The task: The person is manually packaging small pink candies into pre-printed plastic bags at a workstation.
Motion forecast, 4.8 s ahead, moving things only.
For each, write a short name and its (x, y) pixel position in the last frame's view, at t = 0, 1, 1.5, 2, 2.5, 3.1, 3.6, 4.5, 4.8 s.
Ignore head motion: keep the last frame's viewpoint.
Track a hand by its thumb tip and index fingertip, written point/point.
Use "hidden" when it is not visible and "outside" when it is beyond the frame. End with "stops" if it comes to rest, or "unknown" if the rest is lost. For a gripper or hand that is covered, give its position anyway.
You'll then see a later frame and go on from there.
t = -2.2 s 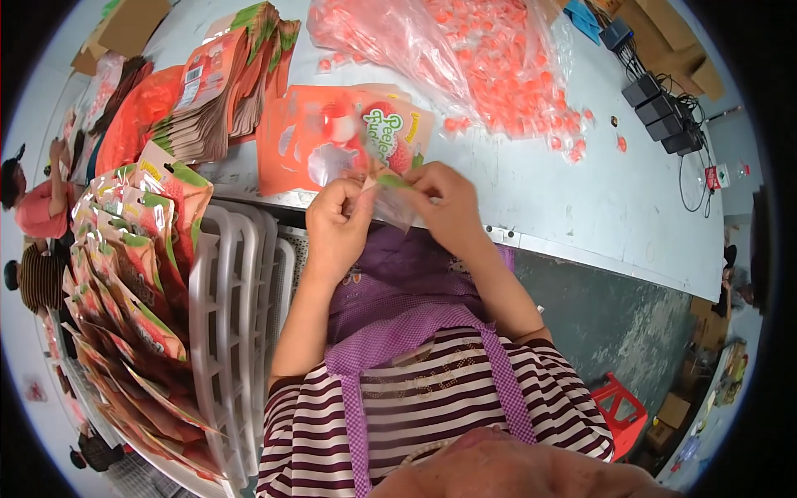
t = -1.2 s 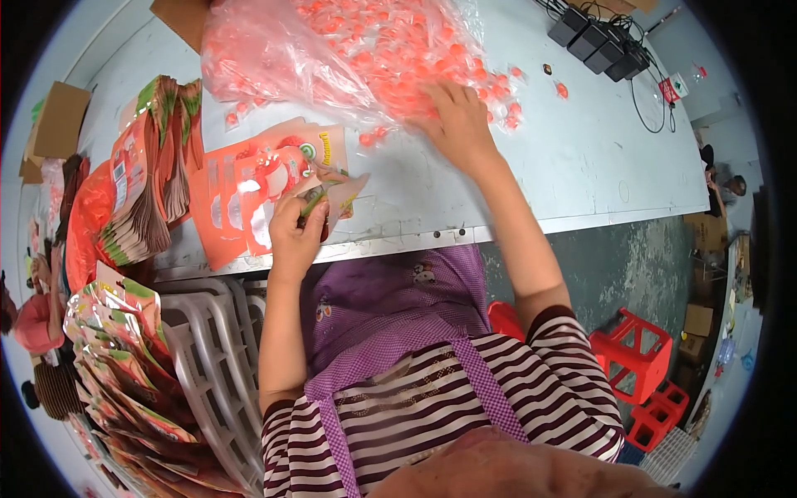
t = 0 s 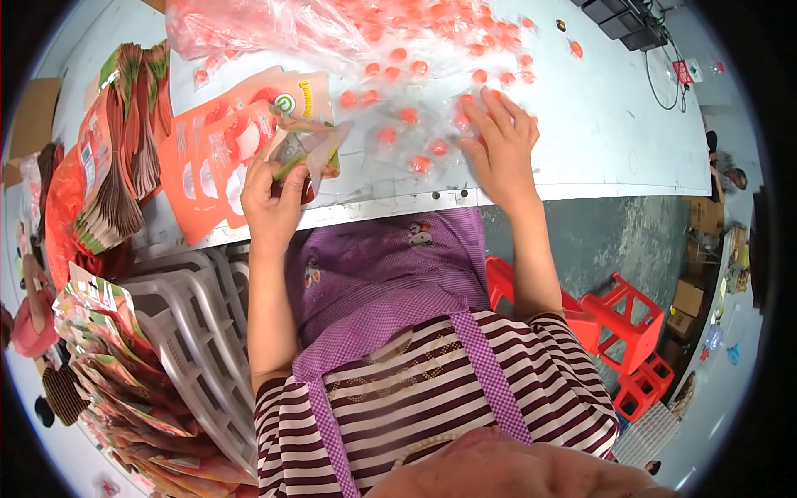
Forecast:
pink printed candy pouch: (303, 149) (282, 149) (286, 145) (288, 143) (285, 143) (282, 144) stops
handful of wrapped pink candies: (408, 139) (361, 151) (358, 148) (372, 145) (357, 137) stops
left hand: (302, 168)/(285, 176) (283, 164)/(275, 171) (288, 164)/(277, 171) (285, 163)/(277, 167) (281, 163)/(275, 169) (284, 165)/(275, 173) (283, 165)/(274, 172) stops
right hand: (464, 144)/(466, 107) (350, 173)/(351, 131) (346, 158)/(344, 119) (377, 101)/(385, 61) (356, 136)/(363, 98) (444, 147)/(458, 116) (410, 161)/(414, 127) (475, 127)/(495, 105) (474, 139)/(490, 120)

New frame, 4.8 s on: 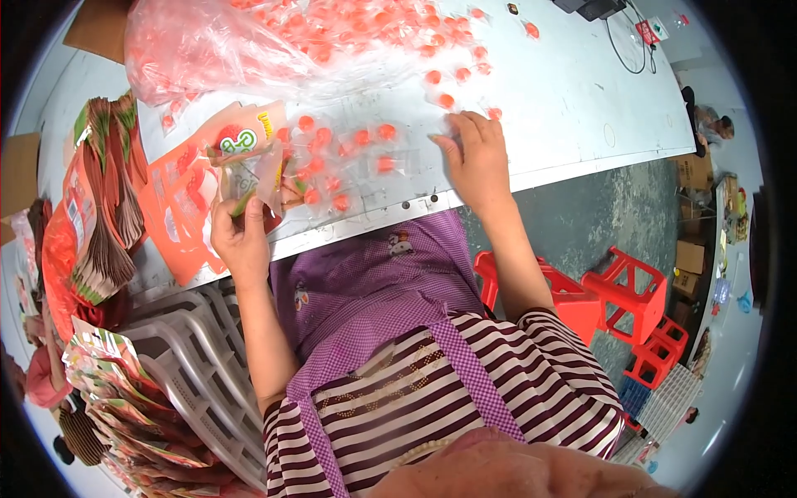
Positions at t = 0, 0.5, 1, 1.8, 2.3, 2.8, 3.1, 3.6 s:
pink printed candy pouch: (247, 176) (248, 175) (251, 178) (236, 178) (260, 172) (262, 185) (260, 185) (260, 222)
handful of wrapped pink candies: (324, 162) (324, 162) (324, 162) (318, 151) (371, 108) (257, 139) (249, 150) (250, 207)
left hand: (251, 199)/(246, 203) (248, 200)/(244, 206) (256, 197)/(249, 203) (252, 197)/(241, 198) (273, 194)/(260, 189) (270, 189)/(256, 185) (266, 191)/(253, 188) (267, 220)/(254, 214)
right hand: (439, 141)/(452, 118) (460, 124)/(476, 102) (397, 138)/(399, 101) (355, 152)/(352, 139) (354, 87)/(357, 91) (245, 120)/(245, 108) (248, 149)/(244, 128) (243, 195)/(245, 186)

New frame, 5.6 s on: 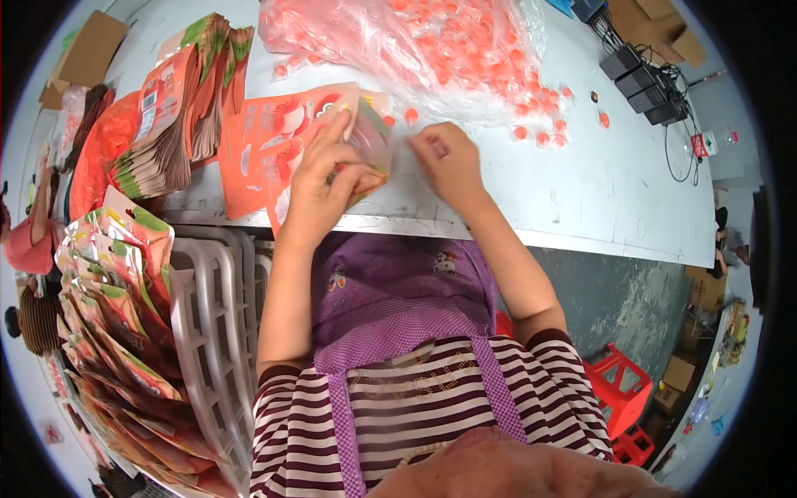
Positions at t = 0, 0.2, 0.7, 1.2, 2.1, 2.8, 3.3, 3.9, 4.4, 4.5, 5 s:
pink printed candy pouch: (354, 156) (355, 155) (347, 171) (332, 167) (345, 165) (338, 201) (361, 260) (375, 276) (367, 281) (367, 282) (378, 261)
handful of wrapped pink candies: (431, 147) (417, 121) (367, 157) hidden hidden hidden hidden hidden hidden hidden hidden
left hand: (357, 169)/(352, 164) (363, 174)/(358, 169) (358, 176)/(354, 174) (320, 190)/(313, 189) (350, 188)/(348, 186) (354, 211)/(348, 215) (372, 278)/(364, 278) (366, 312)/(364, 310) (319, 304)/(318, 289) (306, 296)/(317, 272) (338, 279)/(330, 255)
right hand: (409, 140)/(418, 146) (428, 88)/(418, 104) (360, 129)/(358, 125) (344, 158)/(337, 105) (423, 180)/(415, 164) (369, 200)/(372, 189) (382, 290)/(366, 266) (396, 306)/(375, 296) (412, 270)/(403, 195) (413, 261)/(404, 212) (418, 259)/(442, 248)

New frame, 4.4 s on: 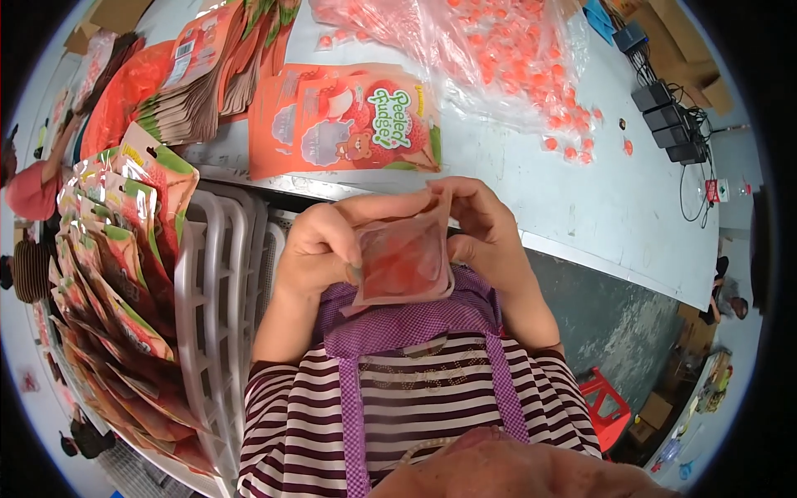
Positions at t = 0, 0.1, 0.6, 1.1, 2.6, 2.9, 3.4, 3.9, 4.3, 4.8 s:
pink printed candy pouch: (401, 258) (401, 259) (411, 240) (394, 232) (360, 274) (343, 282) (353, 268) (360, 268) (354, 271) (337, 285)
left hand: (350, 272)/(350, 257) (339, 262)/(352, 240) (363, 253)/(359, 227) (353, 247)/(344, 232) (387, 292)/(385, 285) (351, 301)/(341, 288) (311, 310)/(297, 291) (322, 297)/(314, 285) (334, 301)/(327, 286) (333, 315)/(326, 301)
right hand: (445, 254)/(445, 180) (446, 245)/(443, 196) (454, 243)/(478, 237) (469, 205)/(489, 208) (414, 256)/(397, 256) (388, 266)/(377, 262) (416, 242)/(422, 193) (423, 236)/(429, 227) (412, 237)/(420, 229) (385, 265)/(394, 250)

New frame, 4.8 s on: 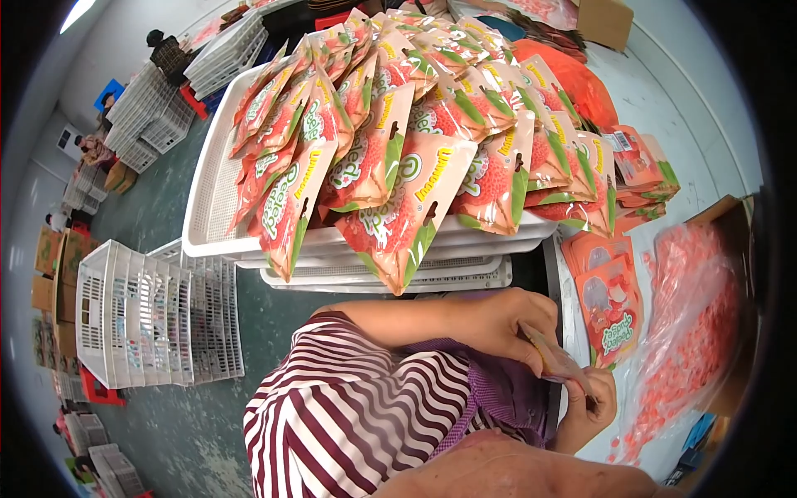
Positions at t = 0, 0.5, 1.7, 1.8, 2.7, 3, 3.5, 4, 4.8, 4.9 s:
pink printed candy pouch: (553, 359) (552, 367) (540, 370) (537, 373) (204, 124) (241, 138) (309, 189) hidden hidden hidden
pink printed candy pouch: (610, 311) (610, 311) (610, 311) (610, 311) (610, 311) (610, 311) (612, 312) (589, 326) (593, 306) (587, 305)
left hand: (540, 366)/(548, 357) (545, 367)/(544, 355) (526, 372)/(530, 360) (523, 372)/(539, 358) (204, 139)/(196, 122) (248, 173)/(225, 143) (490, 361)/(512, 340) (546, 345)/(569, 337) (580, 366)/(578, 355) (579, 361)/(574, 352)
right hand: (562, 382)/(576, 384) (572, 377)/(586, 370) (566, 396)/(574, 391) (571, 400)/(578, 397) (604, 358)/(604, 355) (600, 365)/(603, 361) (579, 345)/(603, 334) (588, 371)/(605, 365) (574, 361)/(574, 371) (575, 364)/(576, 372)

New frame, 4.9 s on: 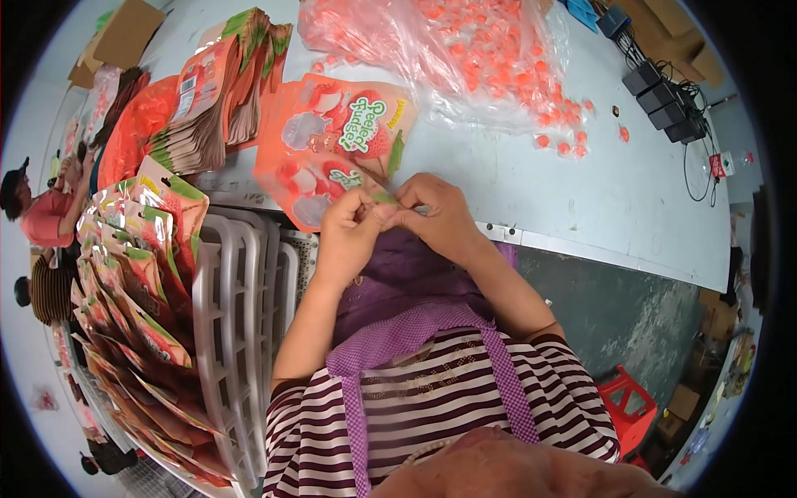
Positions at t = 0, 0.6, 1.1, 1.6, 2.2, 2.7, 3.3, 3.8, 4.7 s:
pink printed candy pouch: (321, 189) (348, 194) (356, 184) stops
wrapped pink candy: hidden hidden hidden (579, 151) (528, 176) stops
left hand: (392, 206)/(377, 212) (377, 224)/(394, 211) (396, 196)/(388, 187) stops
right hand: (398, 207)/(410, 206) (411, 193)/(427, 195) (521, 154)/(535, 143) (561, 148)/(574, 135) (556, 152)/(568, 136) (564, 155)/(574, 144) (567, 124)/(575, 105) (565, 165)/(570, 147) (575, 130)/(577, 120)

